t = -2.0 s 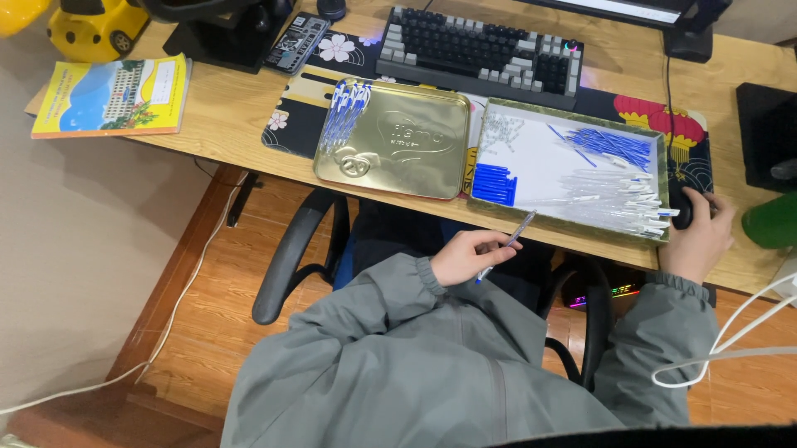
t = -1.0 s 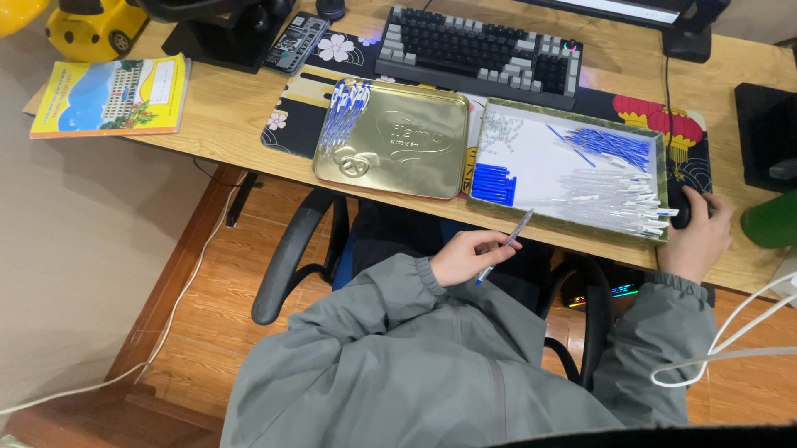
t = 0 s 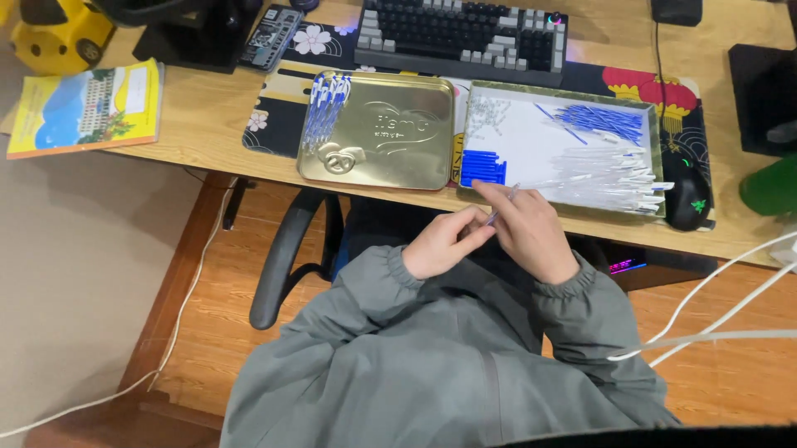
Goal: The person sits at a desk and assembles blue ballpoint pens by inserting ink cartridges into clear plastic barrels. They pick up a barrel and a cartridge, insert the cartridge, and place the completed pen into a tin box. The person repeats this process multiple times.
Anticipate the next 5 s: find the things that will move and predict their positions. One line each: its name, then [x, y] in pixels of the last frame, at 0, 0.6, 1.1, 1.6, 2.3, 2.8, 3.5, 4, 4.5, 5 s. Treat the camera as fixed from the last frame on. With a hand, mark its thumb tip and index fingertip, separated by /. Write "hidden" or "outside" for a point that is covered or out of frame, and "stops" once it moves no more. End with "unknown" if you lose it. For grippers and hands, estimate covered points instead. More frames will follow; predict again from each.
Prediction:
blue and white ballpoint pen: [496, 214] [467, 316] [466, 271] [527, 226] [527, 241] [542, 233] [521, 243] [533, 239] [525, 232] [533, 243]
clear-barrel ballpoint pen: hidden hidden hidden [504, 191] [491, 197] [460, 184] [458, 196] [465, 201] [471, 208] [468, 198]
left hand: [489, 232]/[490, 228] [342, 142]/[332, 132] [346, 132]/[335, 121] [455, 202]/[471, 193] [476, 209]/[487, 203] [456, 192]/[467, 179] [466, 202]/[464, 183] [476, 211]/[473, 189] [483, 211]/[491, 190] [465, 202]/[473, 189]
right hand: [498, 210]/[473, 183] [471, 307]/[471, 316] [463, 251]/[450, 248] [503, 189]/[504, 161] [482, 208]/[482, 194] [491, 209]/[484, 199] [476, 213]/[475, 202] [505, 205]/[488, 188] [493, 199]/[488, 194] [503, 209]/[488, 190]

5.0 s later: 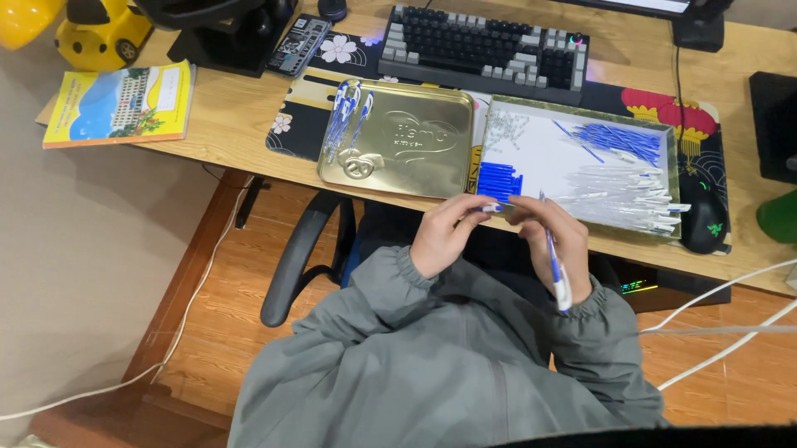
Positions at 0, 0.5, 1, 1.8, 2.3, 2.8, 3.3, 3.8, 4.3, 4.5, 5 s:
blue and white ballpoint pen: [553, 255] [554, 261] [534, 265] [550, 263] [550, 262] [548, 259] [536, 249] [597, 240] [502, 219] [496, 219] [503, 221]
clear-barrel ballpoint pen: [488, 208] [487, 213] [483, 212] [484, 213] [484, 213] [483, 210] [484, 224] [461, 218] [462, 212] [460, 212] [454, 216]
blue plastic pen plunger: hidden hidden hidden hidden hidden hidden [505, 220] [549, 199] [483, 194] stops
left hand: [485, 212]/[494, 199] [487, 217]/[492, 197] [488, 215]/[492, 199] [491, 215]/[492, 201] [489, 216]/[490, 199] [488, 214]/[489, 198] [501, 225]/[503, 210] [487, 208]/[493, 207] [484, 204]/[487, 203] stops
right hand: [524, 220]/[510, 200] [501, 227]/[499, 217] [486, 237]/[483, 230] [498, 225]/[497, 219] [501, 224]/[499, 219] [499, 224]/[497, 216] [501, 222]/[505, 213] [573, 195]/[568, 189] [490, 198]/[484, 190] [487, 199]/[473, 192] [487, 200]/[480, 177]

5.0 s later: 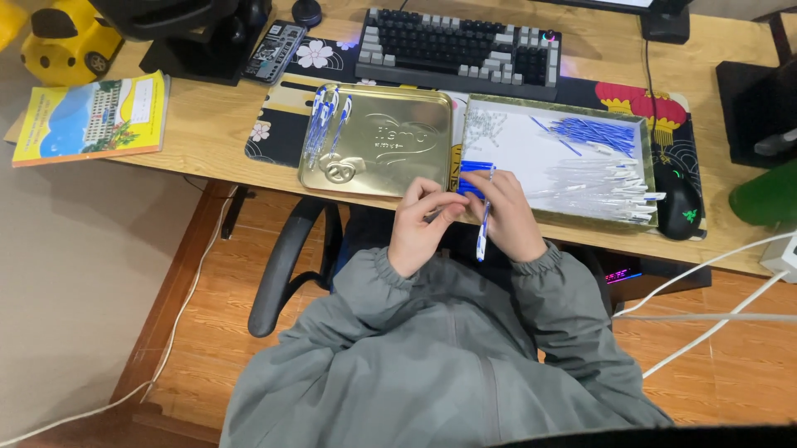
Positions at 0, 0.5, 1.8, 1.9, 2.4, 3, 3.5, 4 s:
blue and white ballpoint pen: [484, 217] [502, 242] [622, 236] [629, 236] [555, 225] [498, 125] [503, 207] [607, 126]
clear-barrel ballpoint pen: [435, 214] [465, 221] [611, 187] [625, 187] [530, 194] hidden hidden hidden
thin blue ink cartridge: hidden hidden [520, 229] [520, 230] [502, 216] [477, 179] [466, 178] [579, 125]
left hand: [458, 203]/[464, 198] [427, 186]/[438, 180] [501, 245]/[503, 239] [504, 247]/[505, 240] [491, 235]/[492, 227] [475, 211]/[475, 204] [462, 204]/[468, 198] [449, 189]/[447, 164]
right hand: [468, 197]/[460, 174] [456, 234]/[453, 208] [597, 191]/[590, 187] [608, 194]/[600, 188] [511, 196]/[511, 199] [491, 129]/[499, 136] [460, 186]/[450, 179] [590, 118]/[600, 109]

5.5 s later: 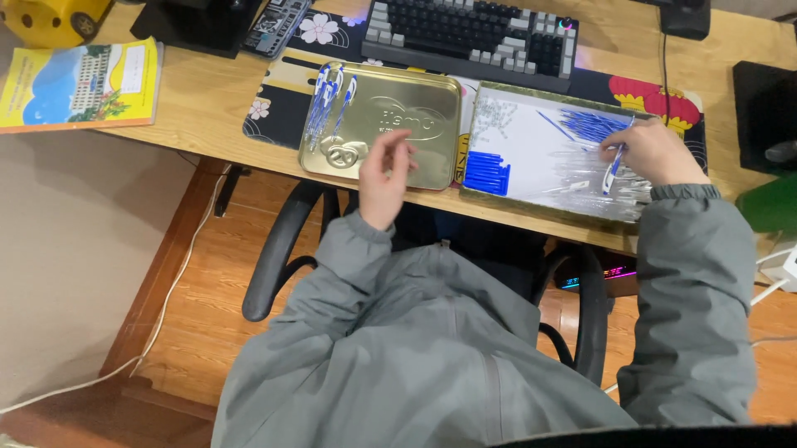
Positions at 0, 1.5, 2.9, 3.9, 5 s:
blue and white ballpoint pen: [618, 157] [560, 257] [536, 258] [604, 257] [521, 214]
clear-barrel ballpoint pen: [344, 106] [487, 208] [471, 209] [461, 204] [426, 173]
blue plastic pen plunger: hidden hidden hidden [572, 191] [486, 168]
left hand: [404, 149]/[409, 136] [485, 218]/[492, 199] [483, 211]/[487, 198] [476, 208]/[481, 189] [435, 172]/[442, 156]
right hand: [603, 154]/[602, 151] [525, 208]/[504, 189] [491, 222]/[485, 214] [586, 192]/[582, 186] [495, 178]/[488, 170]

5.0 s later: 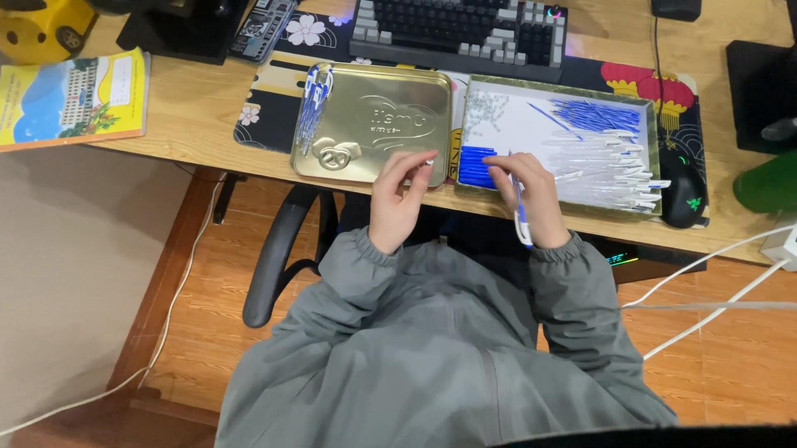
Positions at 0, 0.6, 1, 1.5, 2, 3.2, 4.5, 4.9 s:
blue and white ballpoint pen: [518, 204] [526, 220] [541, 212] [631, 174] [545, 112] [592, 134] [640, 194] [625, 191]
clear-barrel ballpoint pen: [420, 168] [510, 170] [519, 151] [654, 105] hidden hidden hidden hidden
thin blue ink cartridge: hidden hidden [490, 203] [501, 180] [494, 167] [573, 100] hidden hidden
left hand: [429, 167]/[435, 150] [475, 199]/[484, 192] [488, 213]/[488, 204] [487, 212]/[488, 203] [481, 203]/[482, 197] [479, 201]/[490, 197] [355, 126]/[354, 114] [328, 136]/[329, 137]
right hand: [491, 169]/[483, 162] [496, 181]/[500, 176] [508, 167]/[508, 163] [604, 116]/[600, 124] [514, 102]/[515, 109] [600, 108]/[588, 103] [628, 178]/[626, 163] [600, 151]/[595, 130]

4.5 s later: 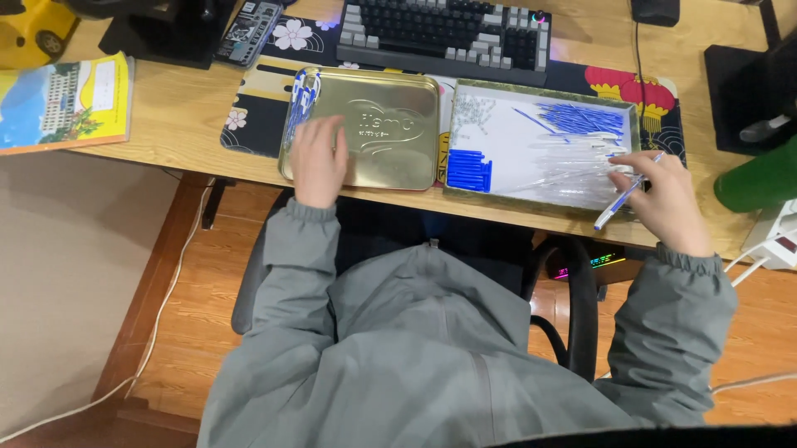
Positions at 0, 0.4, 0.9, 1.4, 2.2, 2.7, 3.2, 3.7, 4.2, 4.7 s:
blue and white ballpoint pen: [626, 193] [610, 191] [601, 206] [579, 226] [523, 241] [528, 241] [528, 239] [528, 229] [519, 230] [511, 229]
blue and white ballpoint pen: hidden hidden [293, 107] [430, 168] [464, 203] [472, 207] [464, 202] [462, 202] [458, 196] [453, 211]
blue and white ballpoint pen: hidden [317, 106] [333, 100] [339, 104] stops
left hand: [343, 129]/[341, 117] [317, 140]/[318, 140] [315, 126]/[304, 114] [425, 180]/[438, 153] [453, 199]/[458, 177] [461, 208]/[461, 182] [460, 204]/[460, 183] [459, 204]/[457, 183] [453, 198]/[450, 176] [474, 213]/[467, 196]
right hand: [614, 177]/[612, 163] [585, 151]/[580, 130] [571, 165]/[555, 146] [540, 178]/[521, 165] [485, 219]/[485, 190] [478, 212]/[476, 202] [472, 213]/[472, 203] stops

